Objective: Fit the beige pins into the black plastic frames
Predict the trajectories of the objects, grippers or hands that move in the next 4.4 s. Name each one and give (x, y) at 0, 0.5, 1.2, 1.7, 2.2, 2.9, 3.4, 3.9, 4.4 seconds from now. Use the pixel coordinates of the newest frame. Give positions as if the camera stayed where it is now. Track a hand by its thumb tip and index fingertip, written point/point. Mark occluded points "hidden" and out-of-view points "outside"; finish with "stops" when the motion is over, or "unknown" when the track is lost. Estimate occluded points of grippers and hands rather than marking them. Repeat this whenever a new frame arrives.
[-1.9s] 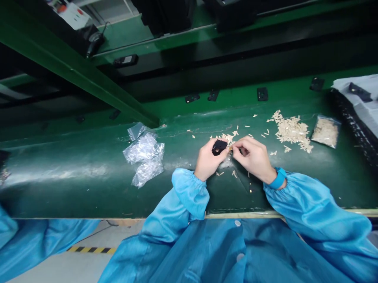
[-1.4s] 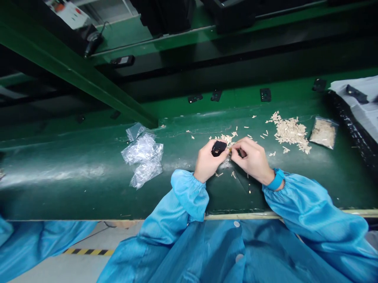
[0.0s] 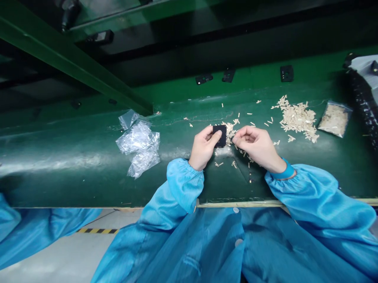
right hand: (232, 141)/(235, 141) (233, 146)/(234, 147) (231, 147)/(233, 147) (230, 146)/(232, 145) (229, 145)/(233, 145) (231, 141)/(234, 145) (230, 147)/(230, 145) (221, 155)/(228, 142) (225, 142)/(231, 143)

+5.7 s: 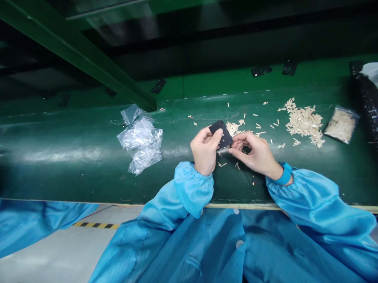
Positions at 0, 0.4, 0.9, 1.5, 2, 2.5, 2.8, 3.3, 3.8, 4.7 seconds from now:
black plastic frame: (221, 134) (220, 134) (239, 128) (299, 96) (259, 121) (227, 134) (225, 134) (228, 138) stops
black plastic frame: (261, 70) (261, 70) (261, 70) (273, 66) (206, 125) (202, 126) stops
left hand: (222, 130)/(219, 128) (221, 129)/(218, 128) (231, 125)/(228, 119) (265, 69)/(263, 73) (205, 128)/(206, 124) (228, 129)/(229, 132) (228, 130)/(228, 133) (230, 135)/(230, 135) (230, 133)/(230, 134) (232, 137)/(232, 136)
right hand: (229, 152)/(232, 143) (231, 147)/(234, 144) (240, 135)/(244, 138) (277, 110)/(273, 119) (250, 129)/(250, 133) (245, 133)/(245, 130) (240, 136)/(238, 137) (240, 137)/(239, 140) (240, 136)/(240, 139) (239, 139)/(240, 141)

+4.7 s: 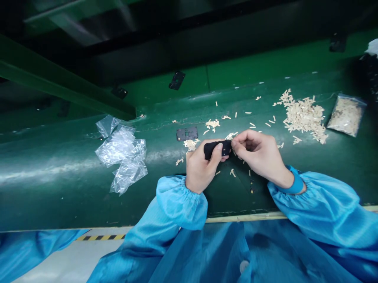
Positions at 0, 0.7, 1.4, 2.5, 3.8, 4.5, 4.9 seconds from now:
black plastic frame: (217, 149) (215, 148) (216, 149) (211, 146) (307, 31) stops
black plastic frame: (177, 80) (177, 80) (177, 80) (177, 80) (177, 80) (237, 122) (235, 147)
left hand: (222, 145)/(223, 142) (221, 140)/(221, 143) (221, 140)/(223, 145) (213, 137)/(218, 138) (214, 93)/(215, 93) (225, 125)/(222, 119) (230, 148)/(224, 141)
right hand: (232, 145)/(233, 146) (240, 142)/(238, 145) (240, 144)/(238, 147) (233, 153)/(229, 138) (247, 123)/(240, 121) (259, 158)/(259, 159) (256, 182)/(255, 184)

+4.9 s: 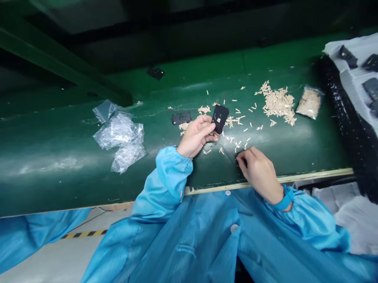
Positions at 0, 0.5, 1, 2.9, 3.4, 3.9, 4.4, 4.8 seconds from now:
black plastic frame: (219, 119) (201, 116) (208, 119) (201, 123) (197, 119) (203, 122) (191, 115) (202, 121)
left hand: (217, 125)/(213, 122) (216, 123)/(214, 118) (220, 128)/(215, 121) (221, 127)/(214, 116) (214, 125)/(210, 121) (213, 127)/(210, 120) (206, 122)/(204, 117) (213, 125)/(208, 119)
right hand: (240, 158)/(240, 161) (225, 121)/(229, 120) (218, 125)/(222, 123) unknown

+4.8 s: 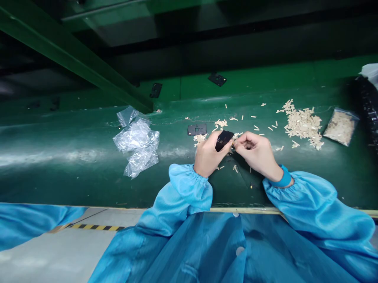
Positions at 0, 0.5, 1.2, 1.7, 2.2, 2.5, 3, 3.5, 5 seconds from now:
black plastic frame: (224, 140) (221, 137) (220, 136) (217, 137) (218, 137) (221, 136) stops
left hand: (230, 141)/(225, 133) (231, 143)/(227, 138) (229, 143)/(225, 138) (233, 151)/(223, 130) (232, 151)/(223, 129) (223, 133)/(225, 134) (224, 137)/(226, 139) (224, 139)/(226, 139) (225, 135)/(225, 139)

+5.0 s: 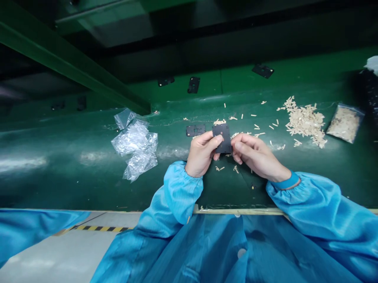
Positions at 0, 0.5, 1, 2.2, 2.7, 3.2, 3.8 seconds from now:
left hand: (224, 136)/(224, 139) (226, 136)/(226, 139) (222, 135)/(223, 138) (221, 135)/(211, 140) (226, 140)/(212, 147) (226, 138)/(211, 144) (225, 137)/(210, 144)
right hand: (234, 144)/(234, 149) (238, 144)/(234, 149) (225, 154)/(229, 150) (235, 143)/(234, 142) (238, 142)/(238, 145) (243, 142)/(241, 144) (239, 150)/(233, 150)

